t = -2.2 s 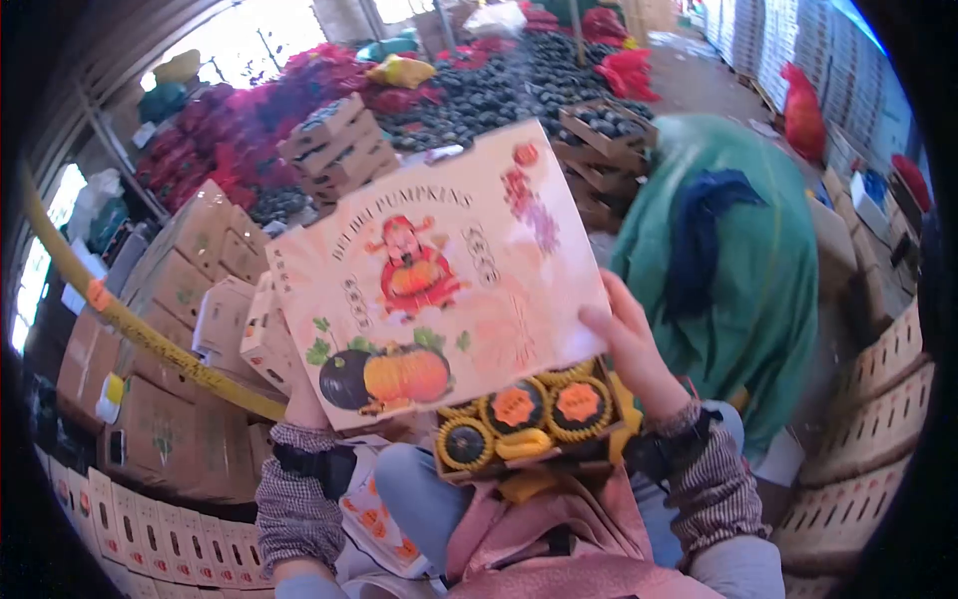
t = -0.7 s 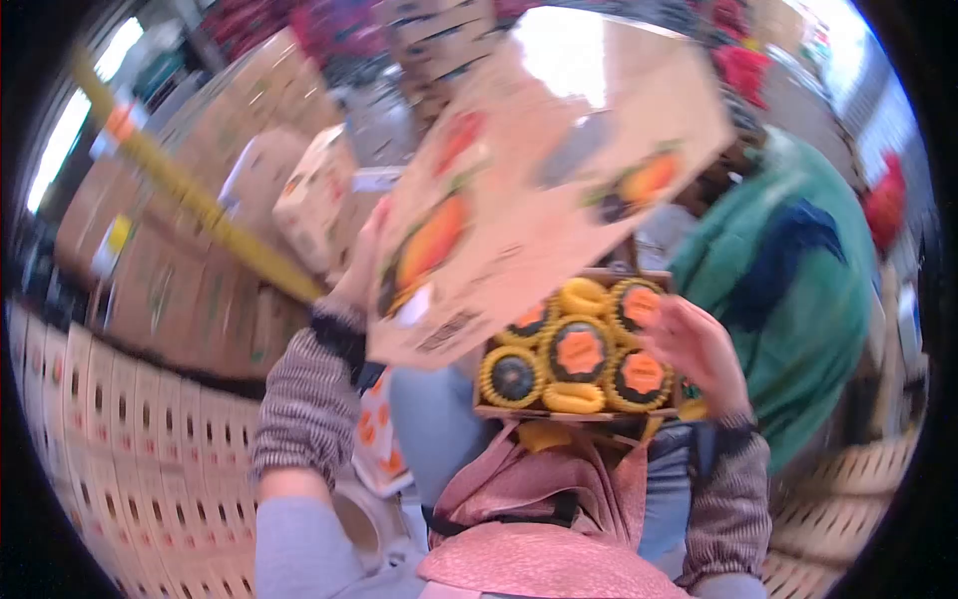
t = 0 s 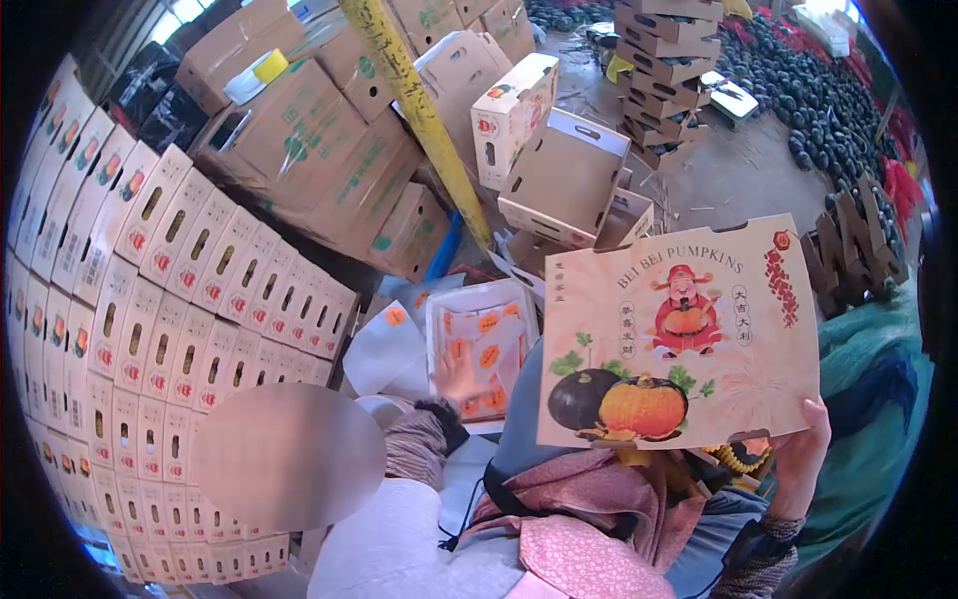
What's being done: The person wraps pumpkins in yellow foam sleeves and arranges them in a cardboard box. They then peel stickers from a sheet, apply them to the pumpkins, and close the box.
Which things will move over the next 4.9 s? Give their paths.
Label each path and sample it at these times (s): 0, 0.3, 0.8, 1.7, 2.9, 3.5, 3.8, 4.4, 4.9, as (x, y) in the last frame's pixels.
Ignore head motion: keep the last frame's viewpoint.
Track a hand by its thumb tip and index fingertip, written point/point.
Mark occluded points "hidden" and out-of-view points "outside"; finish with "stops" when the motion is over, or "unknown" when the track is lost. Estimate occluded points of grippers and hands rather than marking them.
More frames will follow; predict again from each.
printed pumpkin box lid: (677, 337) (622, 401) (470, 268) (470, 268) (470, 268) (470, 268) (470, 268) (455, 309) (460, 258)
white sheet of orange stickers: (482, 356) (475, 329) (620, 340) (540, 282) (463, 313) (461, 317) (436, 297) (558, 404) (480, 389)
orange flower-shaped sticker: hidden hidden (620, 389) (742, 353) (663, 377) (659, 383) (654, 384) (664, 386) (664, 386)
left hand: (492, 376)/(467, 342) (447, 335)/(438, 323) (546, 370)/(549, 381) (491, 285)/(490, 270) (425, 302)/(422, 295) (426, 307)/(424, 300) (392, 303)/(397, 298) (480, 340)/(482, 334) (316, 256)/(320, 274)
right hand: (812, 393)/(794, 368) (746, 457)/(747, 401) (626, 458)/(652, 437) (771, 355)/(756, 356) (663, 404)/(664, 394) (653, 417)/(655, 409) (659, 371)/(666, 383) (607, 384)/(606, 380) (518, 434)/(545, 379)

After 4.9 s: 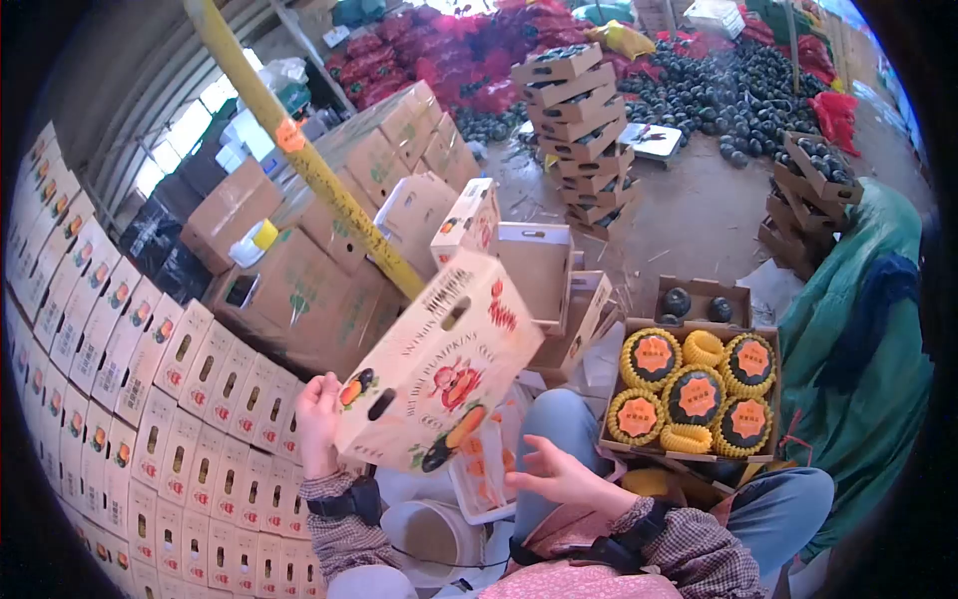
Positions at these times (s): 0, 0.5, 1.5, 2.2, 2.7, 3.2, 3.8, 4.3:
printed pumpkin box lid: (439, 364) (705, 366) (703, 387) (698, 387) (760, 400) (792, 532) hidden hidden
cardboard tray of wrapped, stickered pumpkins: (693, 392) (693, 392) (693, 392) (690, 414) (757, 433) (785, 547) hidden hidden
left hand: (332, 377)/(337, 391) (602, 290)/(641, 304) (654, 317)/(653, 322) (646, 330)/(644, 325) (763, 344)/(758, 338) (823, 460)/(820, 471) unknown
right hand: (508, 479)/(528, 438) (872, 377)/(851, 329) (792, 439)/(769, 451) (776, 451)/(767, 459) (826, 475)/(824, 447) unknown

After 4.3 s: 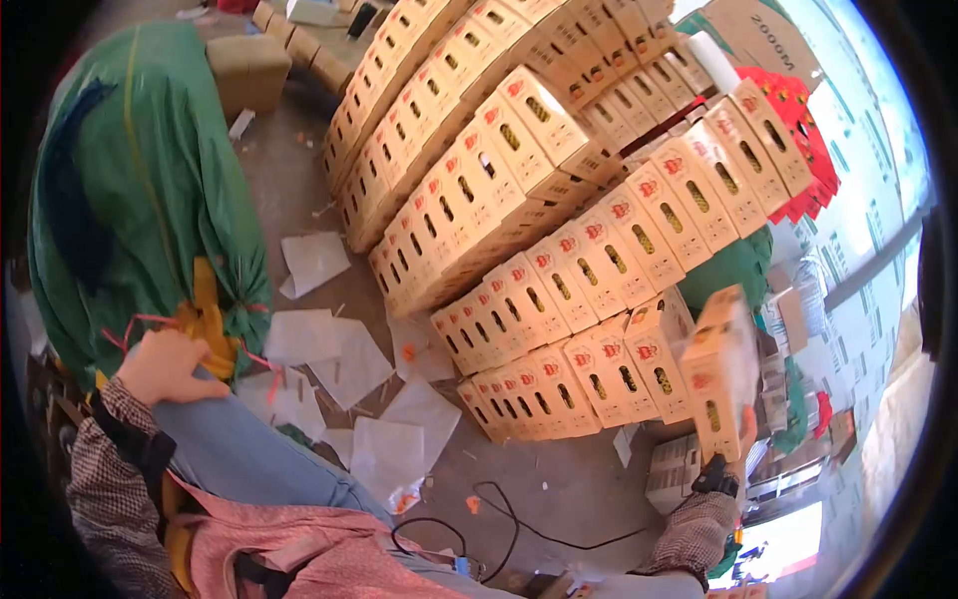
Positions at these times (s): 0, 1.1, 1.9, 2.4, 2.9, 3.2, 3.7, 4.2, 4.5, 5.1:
bunch of yellow foam sleeves: hidden (157, 339) (157, 339) (178, 327) (151, 317) (167, 324) (170, 345) (124, 364) (102, 428) hidden
large green woven sack: (150, 202) (150, 202) (150, 202) (122, 211) (123, 200) (128, 210) (118, 209) (102, 209) stops
left hand: (223, 395)/(198, 360) (205, 584)/(193, 567) (111, 399)/(94, 396) (142, 313)/(142, 305) (118, 312)/(116, 306) (128, 353)/(129, 358) (143, 346)/(145, 352) (116, 328)/(130, 330) (151, 470)/(173, 486) unknown
right hand: (750, 405)/(737, 392) (178, 360)/(165, 336) (223, 331)/(201, 273) (224, 332)/(212, 316) (198, 289)/(189, 273) (224, 272)/(218, 257) (183, 322)/(175, 311) (149, 345)/(134, 330) (131, 361)/(113, 333) (109, 449)/(86, 441)

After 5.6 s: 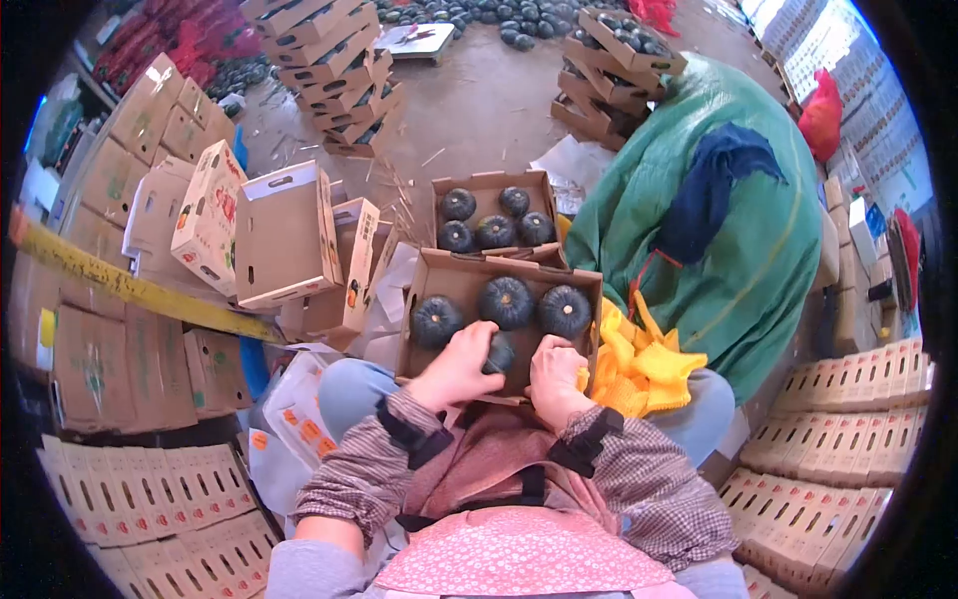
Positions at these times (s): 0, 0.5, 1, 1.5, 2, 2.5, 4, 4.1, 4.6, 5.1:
yellow foam net sleeve: hidden hidden hidden hidden hidden (686, 362) (538, 449) (536, 446) (515, 469) (536, 438)
left hand: (501, 375)/(495, 326) (488, 357)/(483, 316) (469, 346)/(467, 323) (519, 317)/(502, 262) (445, 335)/(445, 303) (474, 346)/(470, 331) (532, 448)/(535, 436) (526, 445)/(529, 434) (506, 481)/(503, 472) (513, 411)/(524, 415)
right hand: (542, 369)/(560, 350) (547, 367)/(559, 340) (546, 366)/(556, 337) (564, 314)/(576, 289) (589, 298)/(592, 272) (665, 357)/(684, 363) (527, 440)/(537, 393) (520, 441)/(524, 396) (509, 457)/(512, 447) (590, 412)/(566, 415)

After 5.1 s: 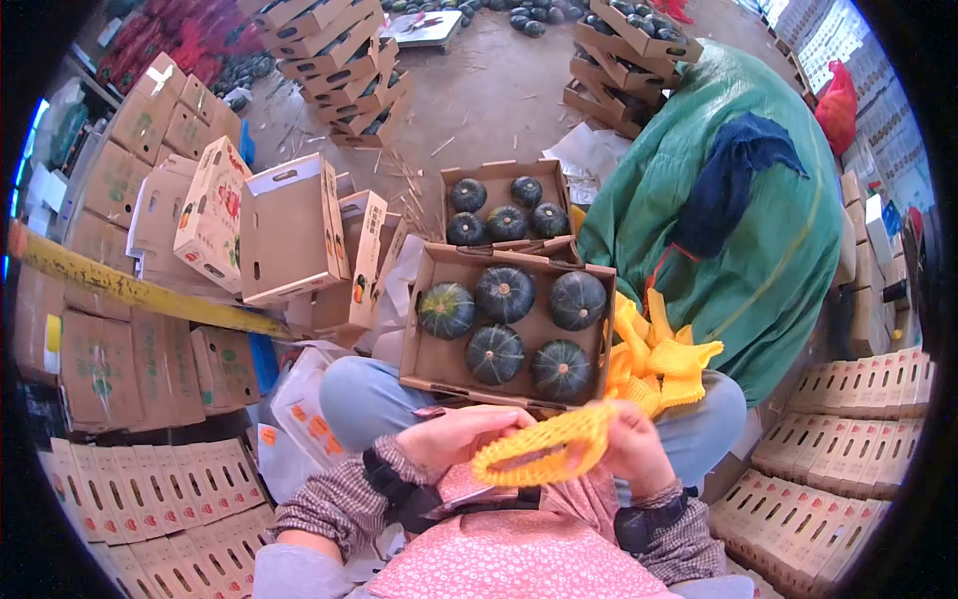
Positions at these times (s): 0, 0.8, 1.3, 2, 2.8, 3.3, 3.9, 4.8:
dark green striped pumpkin: (494, 353) (494, 353) (494, 353) (494, 353) (498, 352) (564, 292) (659, 314) (646, 322)
dark green striped pumpkin: (561, 370) (489, 363) (487, 357) (575, 365) (567, 365) stops
yellow foam net sleeve: (542, 448) (489, 352) (487, 353) (575, 368) stops
dark blue cloth: (730, 175) (730, 175) (730, 175) (730, 175) (730, 173) (814, 256) (742, 317) (774, 237)
left hand: (519, 420)/(530, 423) (461, 328)/(457, 330) (452, 340)/(445, 324) (571, 429)/(566, 362) (518, 369)/(469, 332) (576, 307)/(569, 254) (688, 329)/(644, 273) (621, 305)/(615, 280)
right hand: (599, 425)/(573, 427) (523, 330)/(526, 330) (522, 348)/(522, 328) (601, 329)/(597, 313) (715, 203)/(718, 207) (744, 297)/(801, 239) (684, 347)/(693, 269) (805, 190)/(794, 185)

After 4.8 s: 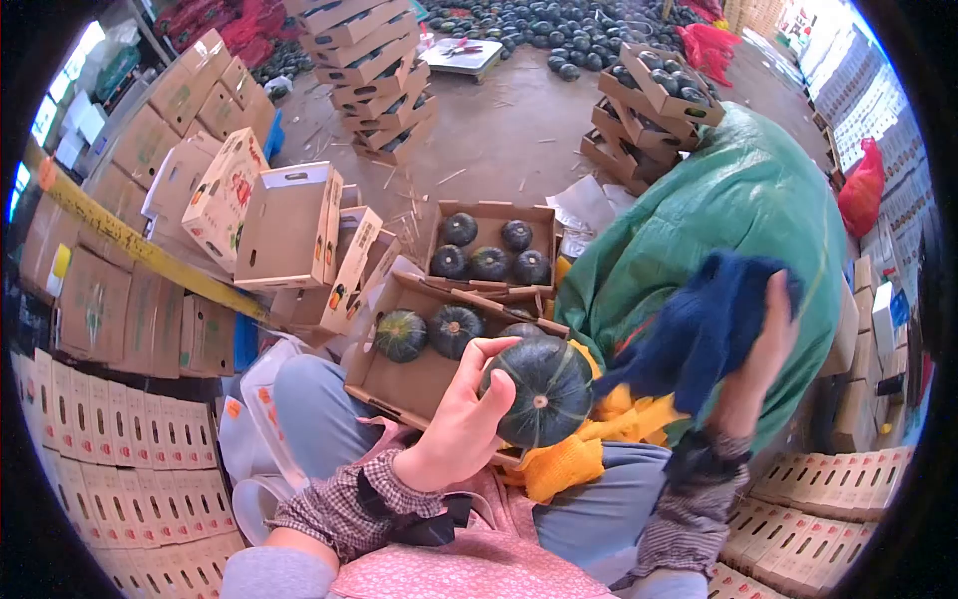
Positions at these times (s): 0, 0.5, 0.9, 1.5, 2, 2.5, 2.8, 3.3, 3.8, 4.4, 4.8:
green pumpkin with yellowish patch: (400, 334) (400, 334) (398, 328) (450, 374) (455, 380) (455, 380) (455, 380) (455, 380) (455, 380) (411, 380) (400, 377)
dark green striped pumpkin: (537, 391) (417, 382) (419, 391) (419, 391) (419, 391) (419, 391) (419, 391) (419, 391) hidden hidden hidden
yellow foam net sleeve: hidden (592, 431) (577, 466) (595, 481) (494, 474) (476, 476) (479, 485) (428, 488) (473, 394) (424, 376) (416, 378)
dark blue cloth: (704, 329) (591, 349) stops
left hand: (499, 368)/(520, 342) (433, 392)/(408, 359) (406, 357)/(410, 327) (456, 381)/(455, 346) (483, 484)/(484, 476) (447, 461)/(463, 452) (465, 477)/(472, 467) (414, 468)/(412, 460) (447, 366)/(444, 358) (404, 339)/(402, 343) (399, 370)/(409, 345)
right hand: (782, 275)/(773, 268) (580, 447)/(603, 414) (559, 495)/(569, 491) (580, 521)/(579, 517) (501, 487)/(523, 481) (519, 480)/(517, 462) (472, 474)/(484, 443) (462, 490)/(446, 470) (510, 386)/(512, 389) (467, 358)/(470, 363) (454, 377)/(459, 367)

